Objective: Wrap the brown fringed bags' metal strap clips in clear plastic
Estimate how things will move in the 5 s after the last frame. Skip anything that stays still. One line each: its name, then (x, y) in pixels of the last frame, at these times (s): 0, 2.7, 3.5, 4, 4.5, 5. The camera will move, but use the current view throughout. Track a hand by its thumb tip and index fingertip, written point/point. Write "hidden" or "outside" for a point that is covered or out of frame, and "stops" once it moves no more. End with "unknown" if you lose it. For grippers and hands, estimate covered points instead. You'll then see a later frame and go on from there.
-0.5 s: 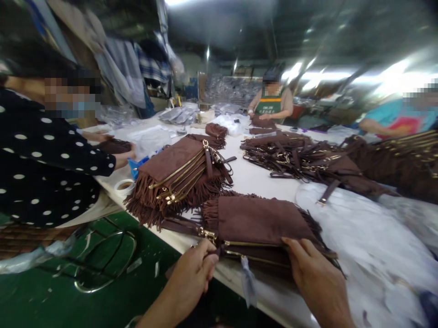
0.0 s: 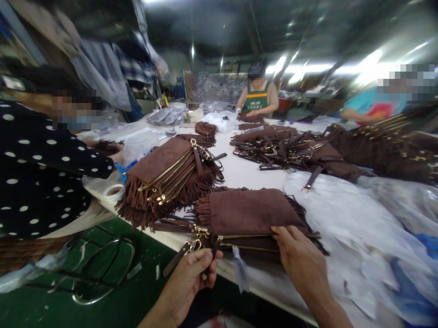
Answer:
small clear plastic sleeve: hidden (371, 304) (290, 309) (232, 313) (195, 304) (197, 298)
left hand: (213, 251)/(220, 257) (377, 312)/(378, 304) (388, 327)/(377, 301) (233, 316)/(224, 324) (192, 298)/(191, 312) (193, 299)/(198, 301)
right hand: (278, 238)/(274, 231) (393, 327)/outside unknown

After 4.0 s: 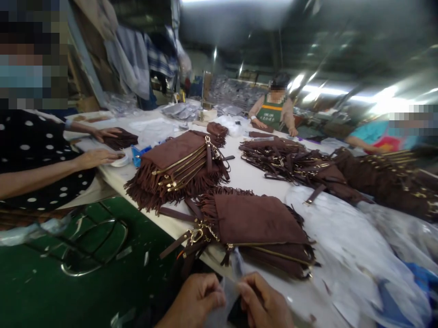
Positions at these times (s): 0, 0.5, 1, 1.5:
small clear plastic sleeve: (228, 296) (191, 284) (196, 278) (200, 276)
left hand: (229, 298)/(219, 305) (190, 279)/(187, 291) (193, 278)/(196, 282) (197, 278)/(199, 280)

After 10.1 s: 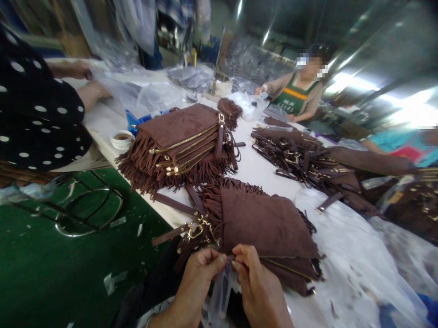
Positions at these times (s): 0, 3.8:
small clear plastic sleeve: (222, 290) (237, 281)
left hand: (228, 253)/(226, 264) (200, 239)/(210, 221)
right hand: (240, 262)/(235, 257) (261, 277)/(259, 253)

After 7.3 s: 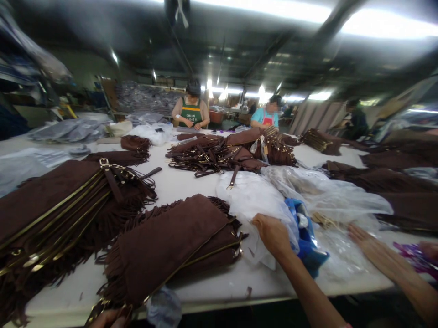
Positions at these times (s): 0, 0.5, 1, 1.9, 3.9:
long translucent white wrapping strip: (256, 241) (265, 243) (260, 249) (223, 255) outside
right hand: (255, 221)/(256, 226) (267, 226)/(266, 230) (263, 237)/(266, 253) (236, 250)/(237, 253) outside

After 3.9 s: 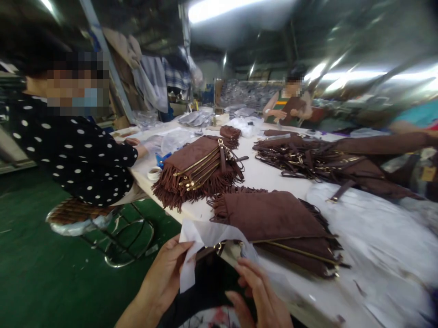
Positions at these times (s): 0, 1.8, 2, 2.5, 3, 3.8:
long translucent white wrapping strip: (209, 236) outside outside outside (410, 295) outside
left hand: (198, 243)/(192, 248) outside outside (422, 317)/(391, 312) (397, 288)/(374, 274) outside
right hand: (234, 291)/(237, 267) outside outside outside outside (435, 308)/(422, 276)

